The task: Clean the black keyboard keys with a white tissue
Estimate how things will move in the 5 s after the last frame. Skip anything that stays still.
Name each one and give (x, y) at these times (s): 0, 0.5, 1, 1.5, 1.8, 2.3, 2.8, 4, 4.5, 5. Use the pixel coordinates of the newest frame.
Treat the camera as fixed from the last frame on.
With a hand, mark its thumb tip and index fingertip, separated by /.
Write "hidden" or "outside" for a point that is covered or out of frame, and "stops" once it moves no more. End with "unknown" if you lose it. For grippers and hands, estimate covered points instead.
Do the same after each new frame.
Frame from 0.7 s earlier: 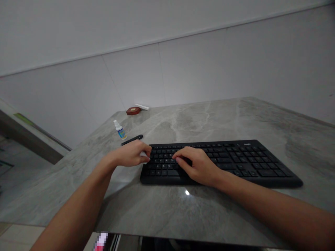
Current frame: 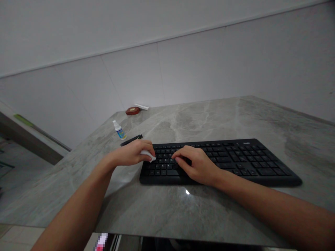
left hand: (153, 158)/(153, 158) (152, 161)/(153, 161) (151, 162)/(152, 164) (150, 161)/(153, 164) (146, 163)/(149, 166) (145, 160)/(148, 164) (149, 161)/(152, 162) (147, 161)/(148, 161) (150, 161)/(152, 161) (150, 162)/(152, 162)

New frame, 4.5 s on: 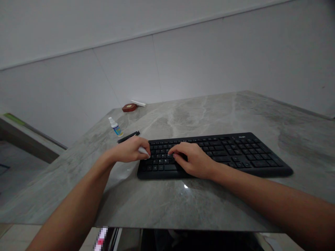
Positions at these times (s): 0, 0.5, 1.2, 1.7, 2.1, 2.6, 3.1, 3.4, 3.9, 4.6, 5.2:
folded white tissue: (143, 151) (144, 151) (146, 150) (147, 152) (149, 152) (149, 152) (148, 150) (148, 153) (147, 154) (151, 152) (148, 155)
left hand: (147, 157)/(148, 157) (147, 158)/(149, 158) (149, 155)/(151, 155) (150, 156)/(154, 157) (151, 156)/(155, 155) (150, 157)/(155, 158) (149, 155)/(154, 152) (147, 157)/(154, 159) (149, 157)/(155, 160) (151, 154)/(159, 152) (148, 157)/(156, 156)

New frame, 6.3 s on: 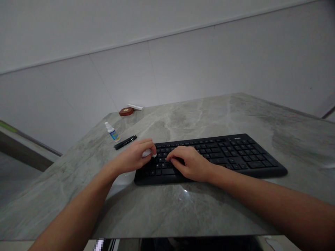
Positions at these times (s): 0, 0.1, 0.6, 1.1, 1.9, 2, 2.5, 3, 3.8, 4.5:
folded white tissue: (148, 153) (150, 155) (153, 158) (152, 157) stops
left hand: (149, 155)/(154, 156) (150, 157)/(156, 157) (153, 158)/(159, 158) (152, 160)/(160, 159) (151, 160)/(157, 157) (152, 162)/(158, 159) (153, 159)/(158, 158) (151, 161)/(157, 160) (152, 159)/(160, 155) (155, 159)/(158, 161)

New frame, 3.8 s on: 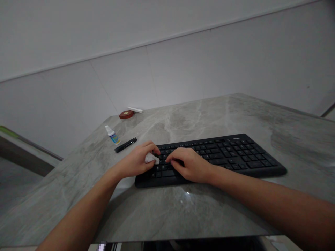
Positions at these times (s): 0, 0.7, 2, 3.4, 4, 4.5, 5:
left hand: (152, 161)/(160, 158) (155, 161)/(158, 164) (157, 163)/(160, 165) (162, 162)/(165, 164) (162, 164)/(165, 166) (160, 161)/(163, 161) (159, 163)/(164, 161)

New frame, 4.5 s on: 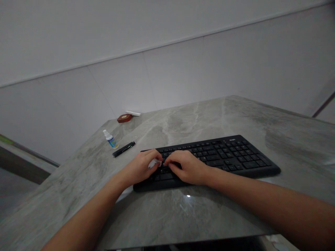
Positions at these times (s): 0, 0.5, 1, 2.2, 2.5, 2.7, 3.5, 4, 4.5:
left hand: (158, 164)/(161, 164) (157, 167)/(163, 164) (156, 166)/(160, 162) (160, 166)/(163, 164) (156, 167)/(161, 164) (154, 167)/(159, 164) (161, 161)/(163, 159) stops

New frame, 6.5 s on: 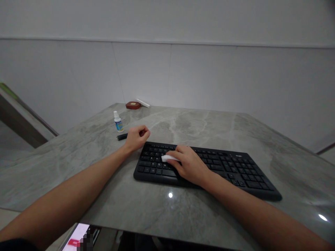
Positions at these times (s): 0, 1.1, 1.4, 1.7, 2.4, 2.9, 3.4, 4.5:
folded white tissue: (168, 158) (173, 149) (173, 151) (173, 151) (173, 162) (174, 162) (174, 158) (172, 161)
left hand: (149, 132)/(148, 136) (170, 154)/(171, 148) (167, 151)/(170, 151) (166, 149)/(169, 150) (163, 147)/(164, 146) stops
right hand: (169, 160)/(166, 156) (172, 150)/(171, 146) (171, 155)/(168, 148) (173, 154)/(167, 146) (169, 161)/(168, 160) stops

